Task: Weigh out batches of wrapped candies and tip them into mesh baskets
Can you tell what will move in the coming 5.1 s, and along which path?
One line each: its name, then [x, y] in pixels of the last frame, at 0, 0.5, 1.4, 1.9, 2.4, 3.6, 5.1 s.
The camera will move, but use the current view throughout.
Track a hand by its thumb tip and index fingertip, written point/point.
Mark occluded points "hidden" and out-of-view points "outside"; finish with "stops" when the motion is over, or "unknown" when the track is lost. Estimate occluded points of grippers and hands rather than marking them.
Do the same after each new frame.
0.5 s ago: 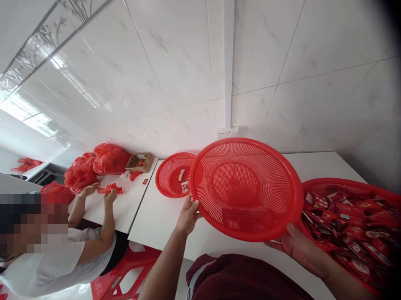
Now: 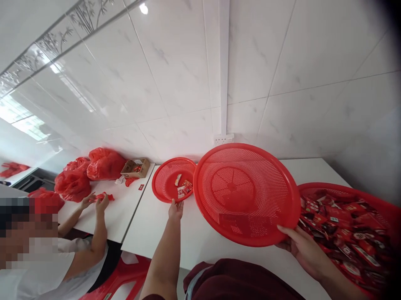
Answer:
red mesh basket: [246, 194] [191, 219] [181, 191] stops
red mesh basket: [147, 196] [131, 205] stops
bunch of red wrapped candies: [234, 199] [234, 199] [234, 199] [234, 199] [244, 196] [228, 201] [196, 195]
yellow wrapped candy: [249, 191] [249, 191] [249, 191] [249, 191] [249, 191] [249, 191] [240, 186]
right hand: [276, 226]/[276, 222] [225, 223]/[221, 217] [281, 273]/[281, 261] [292, 278]/[319, 273] [306, 292]/[318, 272] [279, 269]/[269, 255] [279, 262]/[280, 265]

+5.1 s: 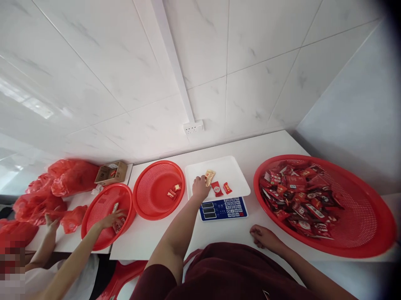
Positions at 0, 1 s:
yellow wrapped candy: [209, 177] [201, 198]
small red wrapped candy: [227, 188] [218, 186]
left hand: [210, 186]/[206, 177] [209, 195]/[208, 193]
right hand: [251, 235]/[252, 237] [214, 188]/[210, 182]

